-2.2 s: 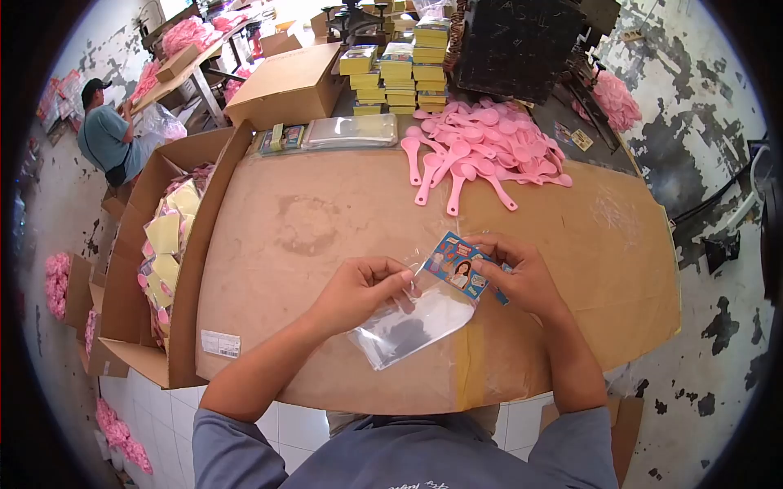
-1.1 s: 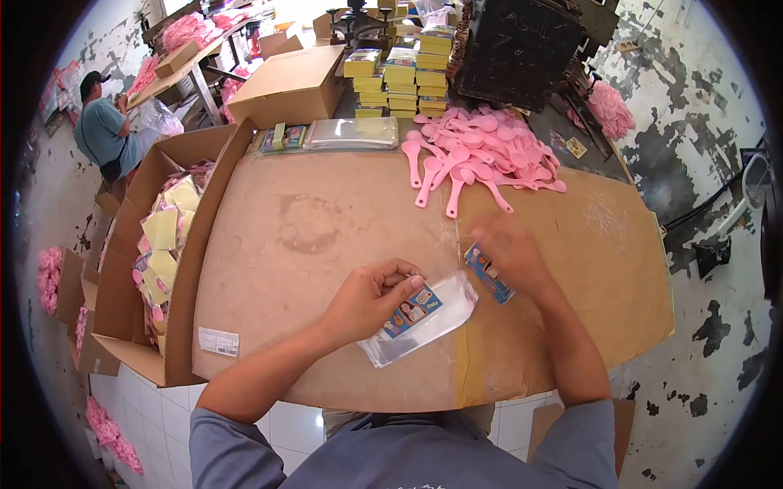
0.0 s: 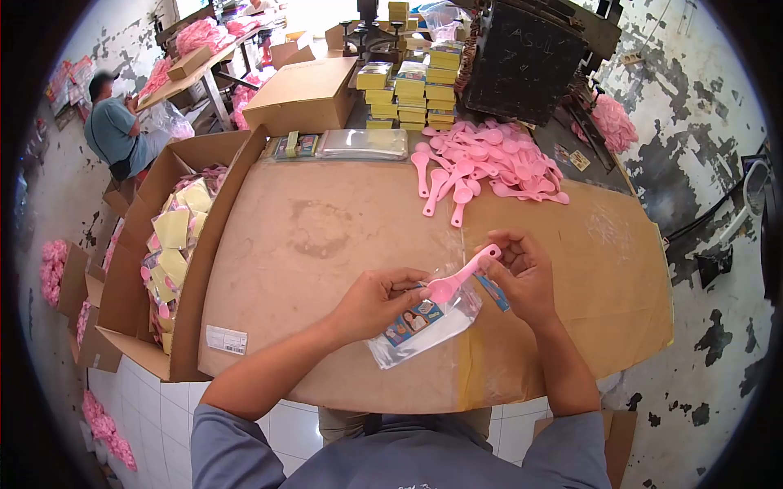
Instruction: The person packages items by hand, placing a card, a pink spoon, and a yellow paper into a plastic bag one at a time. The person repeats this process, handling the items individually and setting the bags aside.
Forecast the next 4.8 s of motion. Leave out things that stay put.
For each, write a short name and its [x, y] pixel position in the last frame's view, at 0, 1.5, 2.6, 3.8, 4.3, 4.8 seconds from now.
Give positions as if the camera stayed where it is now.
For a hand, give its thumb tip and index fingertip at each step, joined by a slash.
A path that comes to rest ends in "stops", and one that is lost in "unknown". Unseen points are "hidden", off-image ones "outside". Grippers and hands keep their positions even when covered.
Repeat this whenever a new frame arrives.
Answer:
blue picture card with yellow back: [412, 322] [421, 355] [429, 340] [442, 324] [442, 319] [441, 299]
clear plastic bag: [416, 318] [424, 345] [431, 332] [442, 320] [442, 317] [441, 296]
pink plastic spoon: [461, 275] [434, 323] [436, 311] [442, 295] [441, 289] [435, 266]
left hand: [426, 293]/[433, 283] [432, 310]/[439, 275] [432, 297]/[441, 272] [426, 295]/[438, 287] [429, 290]/[437, 283] [426, 297]/[429, 287]
right hand: [486, 258]/[486, 242] [459, 285]/[456, 270] [603, 236]/[610, 212] [471, 295]/[462, 286] [467, 289]/[459, 268] [475, 288]/[466, 267]

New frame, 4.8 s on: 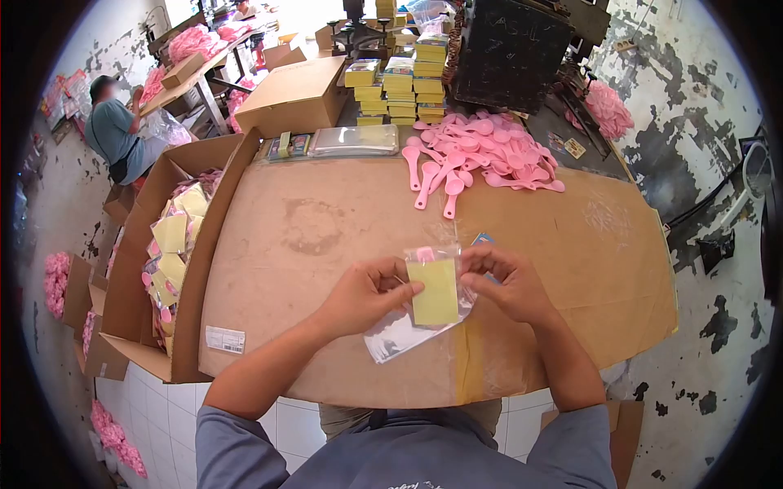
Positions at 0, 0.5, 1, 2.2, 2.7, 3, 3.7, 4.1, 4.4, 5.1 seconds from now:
blue picture card with yellow back: [483, 241] [489, 264] [490, 258] [477, 259] [449, 293] [450, 290] [436, 274] [403, 305] [396, 312] [398, 312]
clear plastic bag: hidden [414, 317] [419, 315] [412, 311] [410, 321] [410, 320] [415, 301] [401, 306] [395, 315] [399, 313]
pile of pink plastic spoons: [487, 154] [487, 154] [487, 154] [487, 154] [487, 154] [487, 154] [487, 154] [487, 154] [471, 152] [463, 174]
left hand: [418, 289]/[421, 279] [394, 259]/[390, 240] [419, 293]/[411, 283] [421, 283]/[424, 286] [426, 295]/[429, 297] [425, 297]/[426, 298] [421, 282]/[425, 278] [414, 276]/[416, 278] [416, 287]/[414, 287] [415, 285]/[417, 284]
right hand: [466, 279]/[457, 258] [496, 269]/[498, 245] [511, 250]/[510, 242] [488, 251]/[486, 239] [467, 278]/[458, 270] [466, 278]/[459, 271] [461, 277]/[459, 255] [489, 155]/[490, 146] [490, 130]/[496, 120] [488, 179]/[490, 169]

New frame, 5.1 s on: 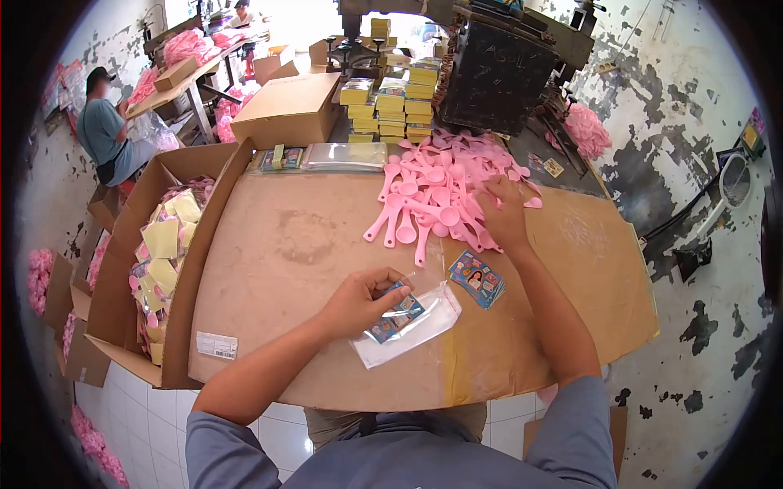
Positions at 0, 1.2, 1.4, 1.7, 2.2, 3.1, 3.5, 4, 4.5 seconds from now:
blue picture card with yellow back: [394, 314] [395, 332] [393, 333] [402, 334] [420, 335] [416, 350] [409, 350] [419, 330] [419, 323]
clear plastic bag: [391, 318] [404, 322] [403, 318] [413, 321] [422, 323] [417, 343] [411, 344] [420, 320] [419, 321]
pink plastic spoon: hidden [410, 310] [398, 315] [425, 328] hidden hidden hidden [425, 303] hidden
left hand: [406, 292]/[407, 292] [411, 292]/[417, 290] [410, 288]/[421, 290] [414, 297]/[420, 273] [415, 305]/[424, 277] [418, 318]/[426, 276] [422, 324]/[432, 289] [414, 299]/[420, 273] [411, 291]/[416, 290]
right hand: [473, 196]/[474, 187] [433, 280]/[431, 254] [435, 279]/[426, 267] [448, 300]/[448, 292] [451, 269]/[456, 261] [436, 283]/[436, 276] [441, 286]/[437, 279] [594, 246]/[592, 225] [441, 306]/[433, 280]

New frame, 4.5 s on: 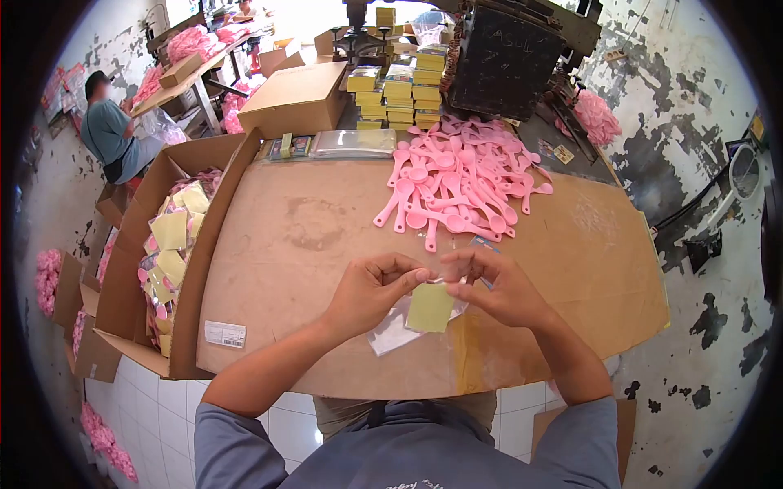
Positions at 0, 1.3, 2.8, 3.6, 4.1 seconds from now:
blue picture card with yellow back: [486, 248] hidden [489, 257] [468, 299] [483, 252]
clear plastic bag: hidden hidden [419, 311] [415, 291] [415, 299]
left hand: [421, 274]/[427, 274] [418, 273]/[425, 263] [420, 289]/[417, 278] [398, 265]/[399, 254] [424, 278]/[420, 250]
right hand: [452, 290]/[444, 264] [462, 275]/[454, 263] [498, 261]/[499, 248] [472, 296]/[470, 293] [488, 249]/[487, 240]

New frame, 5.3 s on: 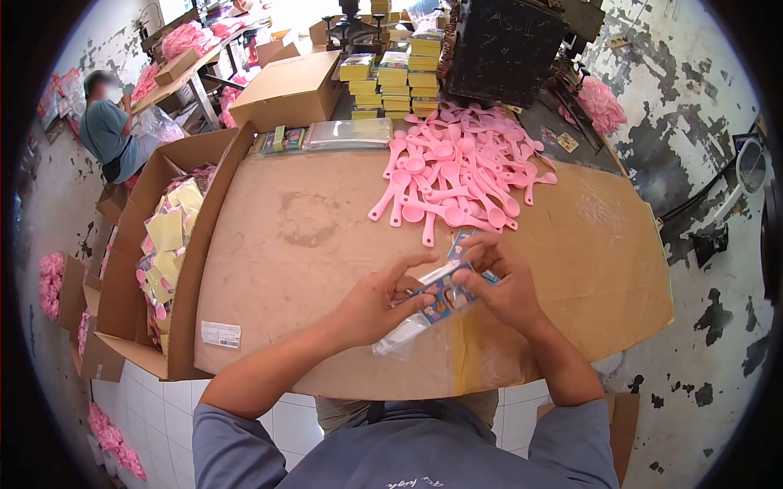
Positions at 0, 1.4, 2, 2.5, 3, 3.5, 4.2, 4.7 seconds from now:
blue picture card with yellow back: [440, 292] [408, 300] [410, 312] [393, 325] [403, 330] [415, 337] [417, 322] [423, 317]
clear plastic bag: [416, 313] [408, 304] [410, 312] [404, 314] [420, 298] [415, 329] [418, 310] [422, 308]
pink plastic spoon: hidden [450, 230] [441, 244] [397, 324] [425, 288] [421, 290] [417, 292] [419, 284]
left hand: [429, 300]/[432, 258] [416, 279]/[421, 252] [418, 278]/[428, 262] [414, 275]/[428, 262] [423, 300]/[431, 258] [417, 297]/[421, 254] [413, 285]/[421, 258] [414, 275]/[416, 250]
right hand: [461, 274]/[460, 260] [450, 231]/[457, 179] [442, 240]/[454, 192] [433, 262]/[427, 259] [442, 269]/[450, 258] [432, 272]/[428, 258] [587, 197]/[581, 200] [521, 241]/[520, 213]

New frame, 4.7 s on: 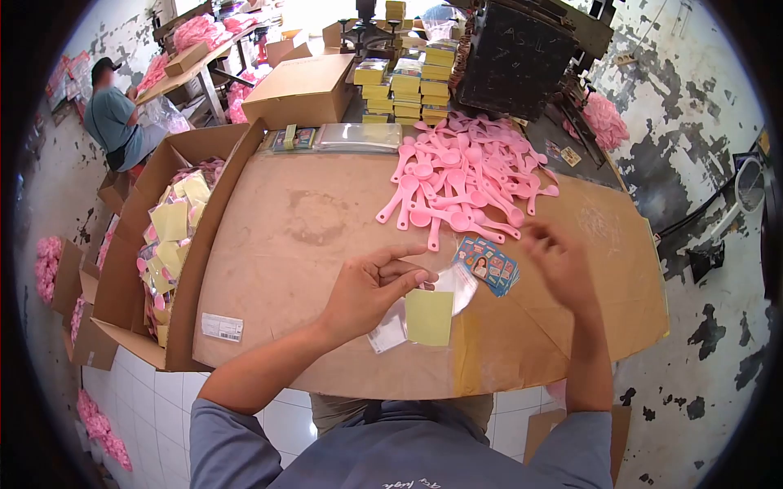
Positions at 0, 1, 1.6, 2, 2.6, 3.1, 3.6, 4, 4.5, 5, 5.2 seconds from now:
blue picture card with yellow back: [428, 317] [441, 302] [441, 301] [438, 290] [428, 267] hidden hidden hidden hidden hidden hidden
clear plastic bag: [428, 308] [441, 298] [441, 298] [438, 289] [427, 271] hidden hidden hidden hidden hidden hidden
pink plastic spoon: [426, 285] hidden hidden hidden [421, 314] hidden hidden hidden hidden hidden hidden
blue picture card with yellow back: [486, 264] [486, 264] [486, 264] [486, 264] [486, 264] [486, 264] [497, 257] [469, 292] [494, 234] [458, 275] [441, 284]
clear plastic bag: hidden hidden hidden hidden hidden [418, 309] [421, 306] [415, 290] [415, 299] [415, 311] [415, 309]
left hand: [422, 275]/[424, 252] [413, 275]/[425, 264] [418, 273]/[426, 263] [414, 269]/[419, 250] [400, 257]/[406, 241] [402, 258]/[397, 236] [419, 286]/[413, 275] [402, 264]/[405, 256] [416, 266]/[420, 270] [429, 295]/[430, 289] [428, 294]/[433, 283]
right hand: [524, 248]/[524, 221] [466, 272]/[456, 266] [459, 278]/[451, 257] [457, 289]/[448, 260] [473, 261]/[466, 234] [499, 263]/[503, 247] [504, 260]/[505, 248] [473, 294]/[468, 290] [492, 245]/[491, 230] [461, 269]/[462, 254] [449, 287]/[449, 275]

